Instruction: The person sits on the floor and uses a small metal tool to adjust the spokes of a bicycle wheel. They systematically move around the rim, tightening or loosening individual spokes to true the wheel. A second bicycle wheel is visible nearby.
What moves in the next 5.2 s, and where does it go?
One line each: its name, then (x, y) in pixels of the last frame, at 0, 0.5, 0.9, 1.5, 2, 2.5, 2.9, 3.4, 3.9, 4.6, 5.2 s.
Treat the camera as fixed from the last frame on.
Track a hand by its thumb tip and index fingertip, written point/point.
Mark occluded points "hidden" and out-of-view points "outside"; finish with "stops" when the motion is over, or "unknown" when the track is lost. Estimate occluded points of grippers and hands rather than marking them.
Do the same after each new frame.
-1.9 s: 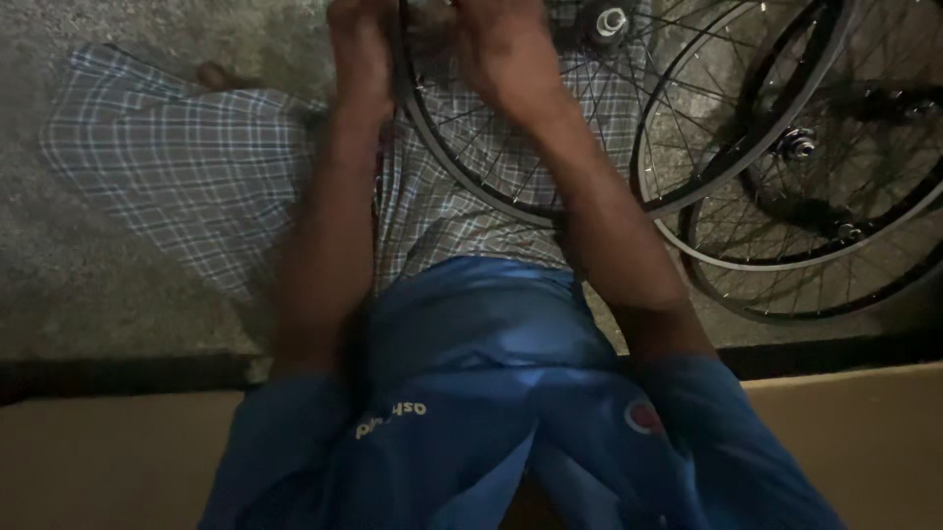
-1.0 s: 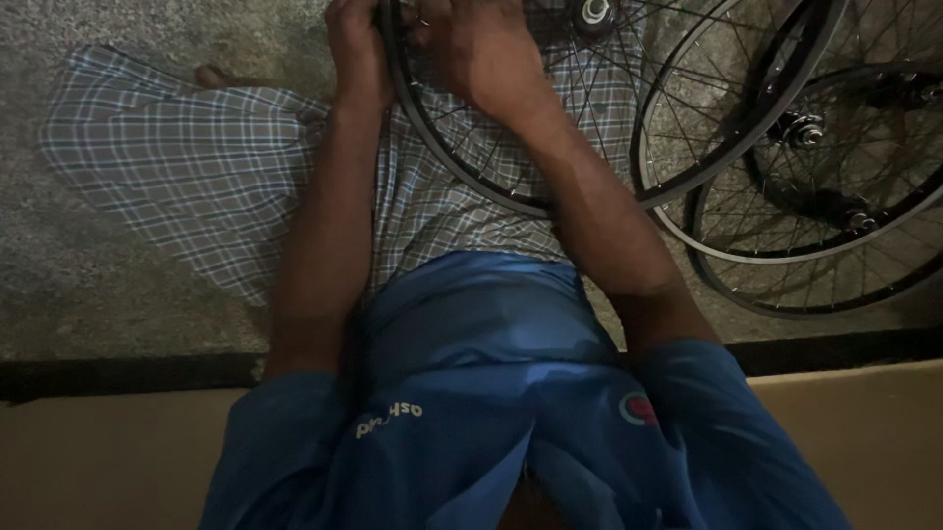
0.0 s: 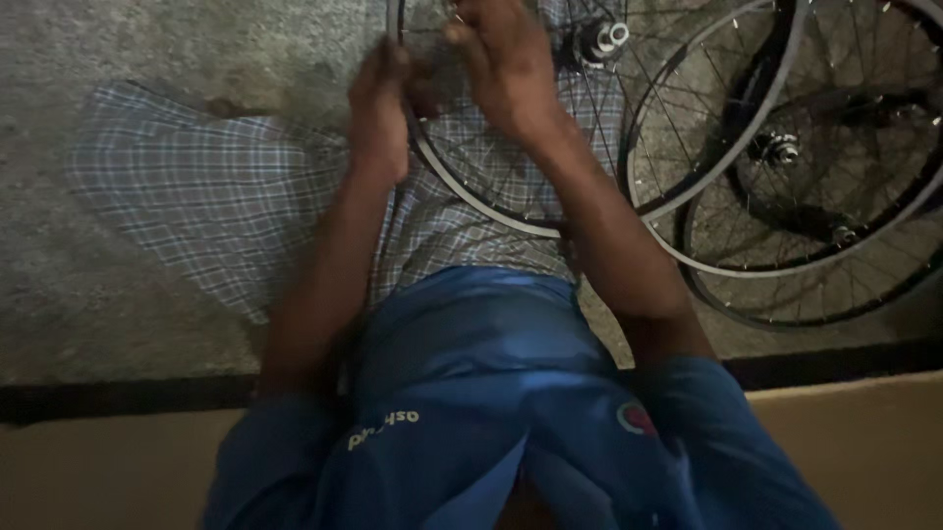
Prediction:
black spoked bicycle wheel: (597, 40) (606, 40) (592, 49) (581, 50) (599, 66) (596, 56) (586, 57) (574, 59) (580, 56) (600, 52) (602, 55)
ring-shaped metal spoke wrench: (435, 33) (436, 33) (420, 50) (438, 58) (453, 65) (459, 69) (464, 72) (464, 103) (443, 122) (459, 114) (464, 119)
left hand: (392, 56)/(411, 50) outside (366, 23)/(398, 25) (362, 28)/(391, 53) outside/(409, 6) (382, 19)/(393, 7) (392, 44)/(393, 15) (432, 47)/outside (435, 46)/(430, 23) (417, 68)/(407, 18) (430, 75)/(423, 21)
right hand: (453, 30)/(464, 23) (443, 54)/(447, 36) (425, 68)/(426, 38) (410, 83)/(409, 54) (453, 89)/(455, 66) (454, 82)/(460, 64) (467, 82)/(470, 52) (466, 123)/(460, 106) (450, 119)/(444, 103) (457, 120)/(455, 104) (466, 127)/(462, 100)

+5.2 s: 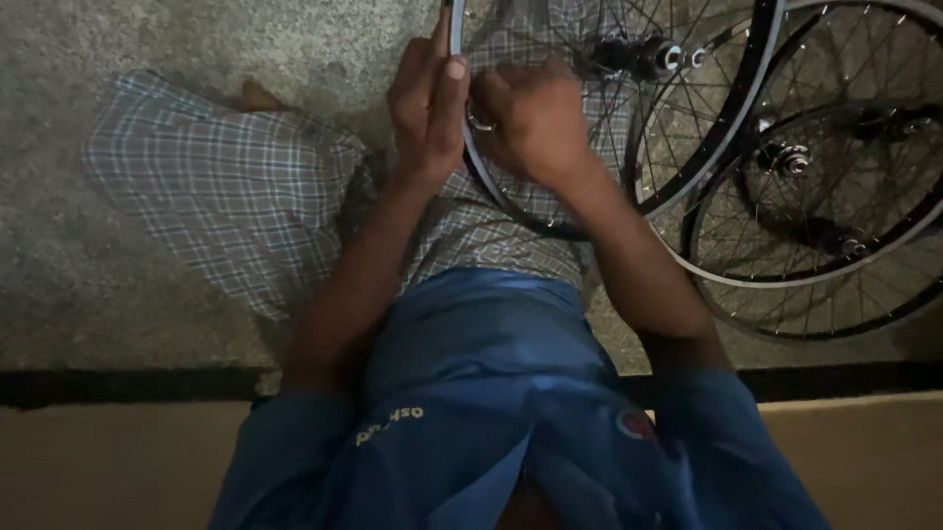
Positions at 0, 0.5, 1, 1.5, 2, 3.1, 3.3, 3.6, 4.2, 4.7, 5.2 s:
ring-shaped metal spoke wrench: (480, 115) (481, 116) (469, 153) (455, 106) (456, 128) (461, 115) (459, 118) (464, 116) (462, 115) (467, 116) (462, 125)
left hand: (451, 70)/(446, 14) (451, 71)/(442, 15) (439, 59)/(417, 3) (438, 58)/(422, 13) (441, 64)/(438, 35) (449, 71)/(445, 33) (449, 70)/(441, 27) (441, 64)/(441, 33) (439, 57)/(437, 20) stops
right hand: (482, 123)/(481, 96) (489, 139)/(494, 117) (479, 164)/(474, 142) (472, 116)/(461, 99) (466, 138)/(472, 123) (473, 126)/(467, 102) (465, 122)/(462, 99) (485, 135)/(461, 88) (466, 123)/(459, 101) (488, 132)/(459, 89) (466, 125)/(460, 105)

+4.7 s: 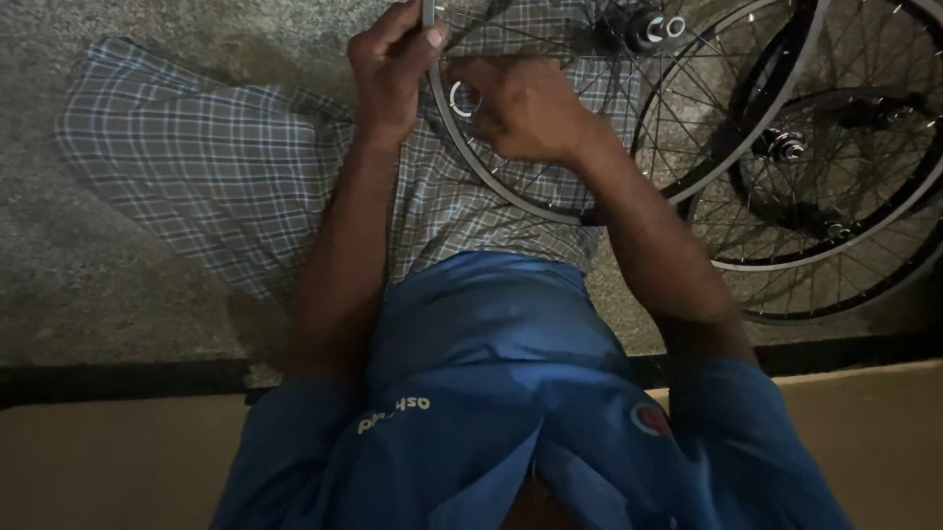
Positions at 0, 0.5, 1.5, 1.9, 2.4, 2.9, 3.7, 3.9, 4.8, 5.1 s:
black spoked bicycle wheel: (634, 29) (632, 35) (620, 37) (623, 30) (621, 31) (621, 39) (633, 47) (637, 51) (624, 47) (628, 41)
ring-shaped metal spoke wrench: (464, 99) (457, 108) (469, 126) hidden hidden hidden (483, 67) (488, 72) (515, 93) (529, 105)
left hand: (434, 35)/outside (436, 39)/(434, 0) (437, 36)/outside (444, 35)/outside (404, 21)/outside (470, 108)/(462, 103) (469, 69)/(452, 74) (479, 78)/(458, 83) (461, 27)/outside (486, 37)/outside
right hand: (486, 116)/(455, 70) (462, 108)/(456, 87) (476, 148)/(476, 130) (486, 139)/(478, 126) (498, 139)/(486, 127) (509, 108)/(510, 102) (547, 72)/(541, 74) (522, 91)/(519, 85) (510, 100)/(523, 85) (534, 107)/(533, 93)

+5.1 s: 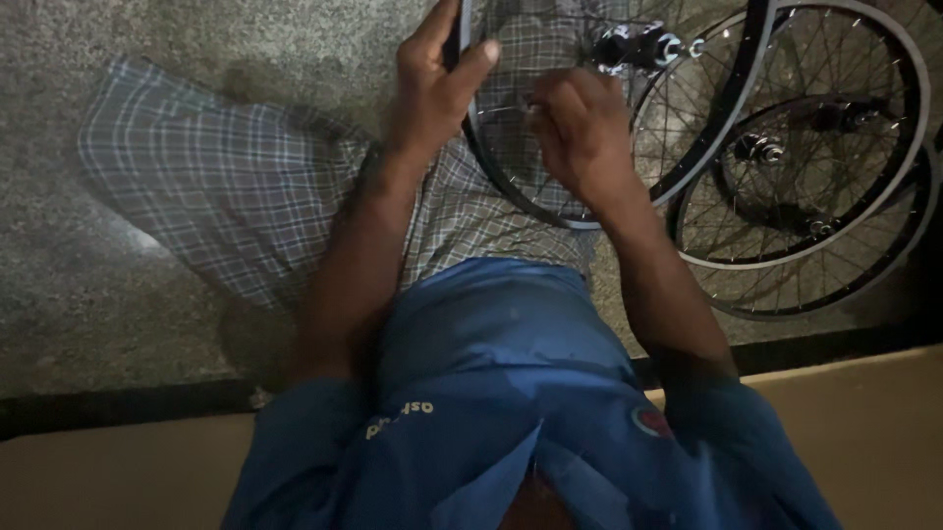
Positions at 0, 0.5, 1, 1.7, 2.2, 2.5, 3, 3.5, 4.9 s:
ring-shaped metal spoke wrench: (533, 109) (503, 109) (501, 112) (498, 122) (501, 121) (492, 126) (491, 120) (490, 116) hidden
left hand: (491, 45)/outside (492, 45)/(481, 23) (492, 51)/(478, 24) (493, 52)/(475, 22) (485, 55)/(469, 27) (488, 55)/(473, 25) (480, 55)/(464, 27) (480, 53)/(464, 23) (452, 33)/outside
right hand: (537, 111)/(537, 96) (509, 123)/(510, 107) (510, 135)/(511, 111) (496, 125)/(498, 95) (504, 143)/(512, 109) (489, 131)/(489, 99) (494, 140)/(487, 100) (493, 123)/(487, 96) (494, 139)/(498, 120)

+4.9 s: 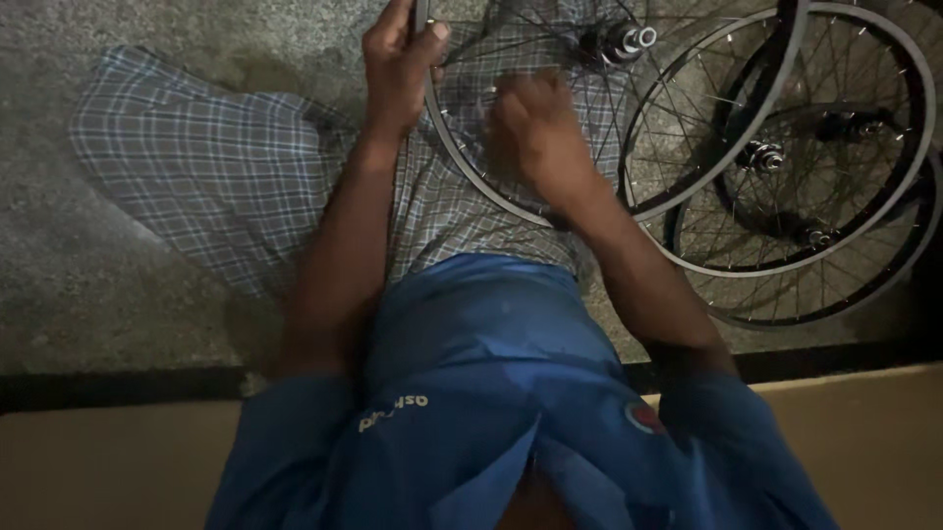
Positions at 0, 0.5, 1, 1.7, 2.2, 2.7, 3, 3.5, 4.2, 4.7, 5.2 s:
black spoked bicycle wheel: (613, 43) (617, 52) (621, 46) (616, 50) (615, 53) (616, 49) (620, 47) (620, 48) (620, 64) (622, 56) (619, 52)
ring-shaped metal spoke wrench: hidden (473, 118) (470, 120) (468, 120) (465, 119) (469, 128) (463, 124) (474, 140) (488, 119) (477, 119) (476, 123)
left hand: (443, 25)/outside (457, 40)/(457, 4) (454, 38)/(452, 6) (456, 40)/(453, 23) (455, 43)/(455, 24) (457, 42)/(457, 25) (458, 42)/outside (463, 30)/outside (476, 46)/(471, 22) (483, 44)/(479, 12) (469, 30)/(475, 11)
right hand: (485, 133)/(488, 114) (469, 118)/(469, 113) (473, 143)/(458, 84) (468, 123)/(458, 96) (472, 124)/(459, 101) (471, 133)/(475, 119) (473, 128)/(465, 104) (482, 150)/(474, 128) (493, 118)/(484, 100) (486, 113)/(479, 91) (491, 135)/(473, 94)

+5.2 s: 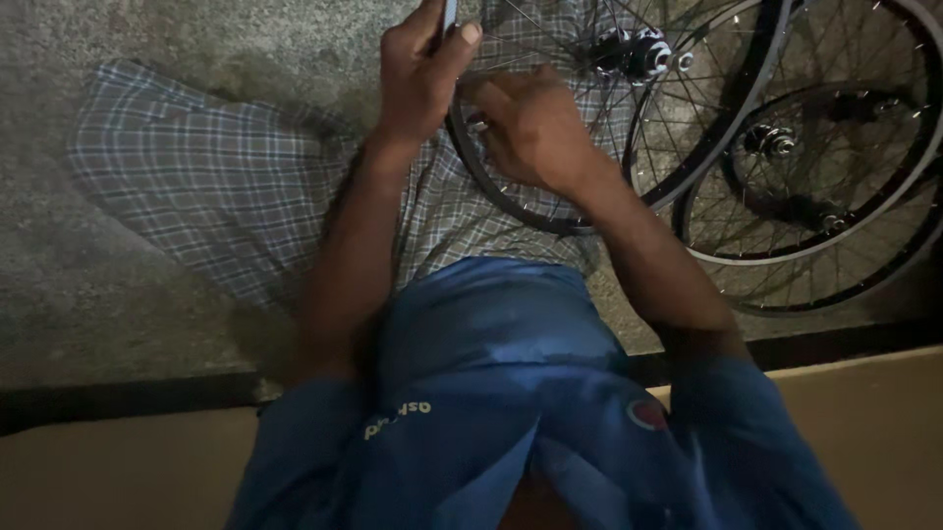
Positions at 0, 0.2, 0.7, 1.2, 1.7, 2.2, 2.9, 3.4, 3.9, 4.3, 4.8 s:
ring-shaped metal spoke wrench: (477, 125) (493, 119) (485, 123) (485, 128) (473, 127) (469, 124) (472, 124) (471, 127) (480, 157) (476, 120) hidden
left hand: (470, 32)/(476, 12) (481, 31)/(471, 42) (482, 30)/(467, 49) (486, 35)/outside (463, 43)/outside (455, 44)/outside (465, 47)/outside (459, 44)/outside (451, 42)/outside (446, 45)/outside (446, 46)/(446, 20)
right hand: (493, 137)/(474, 97) (492, 142)/(494, 94) (484, 120)/(480, 93) (486, 122)/(486, 102) (483, 142)/(478, 115) (485, 146)/(469, 105) (478, 134)/(481, 116) (479, 154)/(479, 134) (492, 162)/(482, 147) (486, 130)/(483, 119) (481, 130)/(462, 108)

